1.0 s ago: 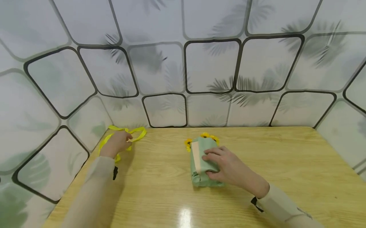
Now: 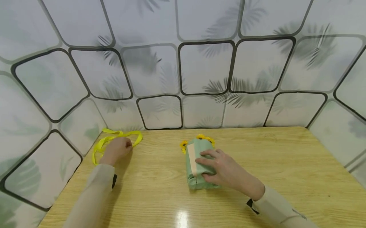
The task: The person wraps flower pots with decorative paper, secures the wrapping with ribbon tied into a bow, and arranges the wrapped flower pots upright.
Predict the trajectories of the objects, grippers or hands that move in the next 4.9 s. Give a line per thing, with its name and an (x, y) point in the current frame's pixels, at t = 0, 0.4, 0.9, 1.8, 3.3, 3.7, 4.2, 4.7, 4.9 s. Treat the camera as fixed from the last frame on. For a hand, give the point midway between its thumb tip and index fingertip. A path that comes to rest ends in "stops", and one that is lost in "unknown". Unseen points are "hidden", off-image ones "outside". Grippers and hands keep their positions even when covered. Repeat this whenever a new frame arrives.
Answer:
yellow ribbon: (117, 136) (109, 147) (113, 152) (118, 151) (138, 146) stops
left hand: (132, 147) (149, 129) (159, 131) (176, 122) (194, 150) (199, 167) (200, 169) (202, 173) (202, 172)
right hand: (199, 167) (199, 167) (199, 167) (199, 167) (199, 166) (200, 166) (201, 167) (204, 166) (207, 163)

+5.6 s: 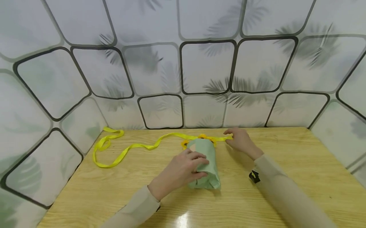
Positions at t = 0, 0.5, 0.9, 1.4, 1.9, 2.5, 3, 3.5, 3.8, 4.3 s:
yellow ribbon: (138, 146) (144, 145) (170, 141) (177, 144) (178, 145) (178, 145) (180, 145) (162, 149) stops
left hand: (207, 170) (207, 171) (207, 171) (207, 171) (207, 171) (207, 171) (207, 170) (201, 160) (197, 158) (194, 158)
right hand: (225, 136) (237, 140) (271, 145) (299, 150) (302, 149) (240, 137) (249, 147) (212, 150) (209, 155) (207, 156)

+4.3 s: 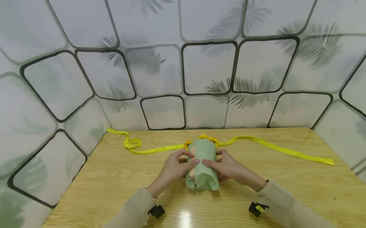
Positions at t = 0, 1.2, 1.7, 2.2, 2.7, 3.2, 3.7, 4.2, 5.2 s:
sunflower pot wrapped in green paper: (202, 163) (203, 162) (201, 141) (201, 139) (201, 139) (201, 139) (203, 147) (203, 155) (203, 154)
left hand: (197, 159) (192, 155) (191, 138) (197, 138) (196, 137) (195, 138) (198, 145) (198, 153) (194, 154)
right hand: (209, 157) (209, 155) (207, 135) (206, 133) (207, 133) (206, 134) (209, 142) (210, 149) (200, 161)

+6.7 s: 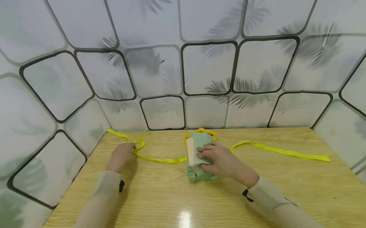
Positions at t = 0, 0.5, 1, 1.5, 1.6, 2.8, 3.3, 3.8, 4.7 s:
yellow ribbon: (182, 159) (181, 168) (182, 168) (182, 167) (182, 167) (182, 168) (183, 168) (183, 167) (172, 149)
left hand: (134, 151) (146, 135) unknown
right hand: (198, 162) (198, 161) (198, 161) (198, 161) (198, 161) (198, 162) (198, 161) (198, 161) (206, 144)

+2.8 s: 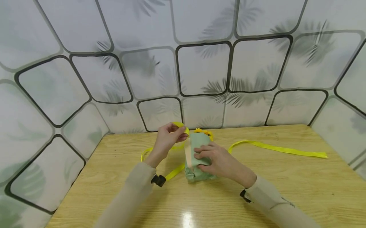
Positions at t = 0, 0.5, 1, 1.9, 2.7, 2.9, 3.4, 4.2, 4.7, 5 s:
yellow ribbon: (180, 168) (180, 168) (180, 168) (170, 150) (168, 150) (168, 150) (206, 145) (208, 149) (204, 149) (204, 149)
left hand: (184, 129) (195, 128) (187, 151) (194, 165) (200, 163) stops
right hand: (195, 162) (196, 162) (195, 161) (203, 144) (206, 147) (211, 147) (245, 149) (257, 159) (210, 150) (208, 152)

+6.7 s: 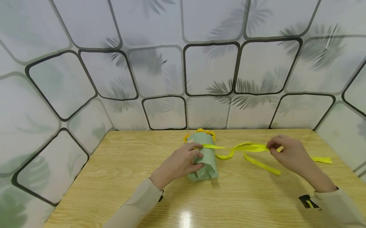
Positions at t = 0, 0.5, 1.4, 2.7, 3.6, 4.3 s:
right hand: (268, 150) (280, 151) unknown

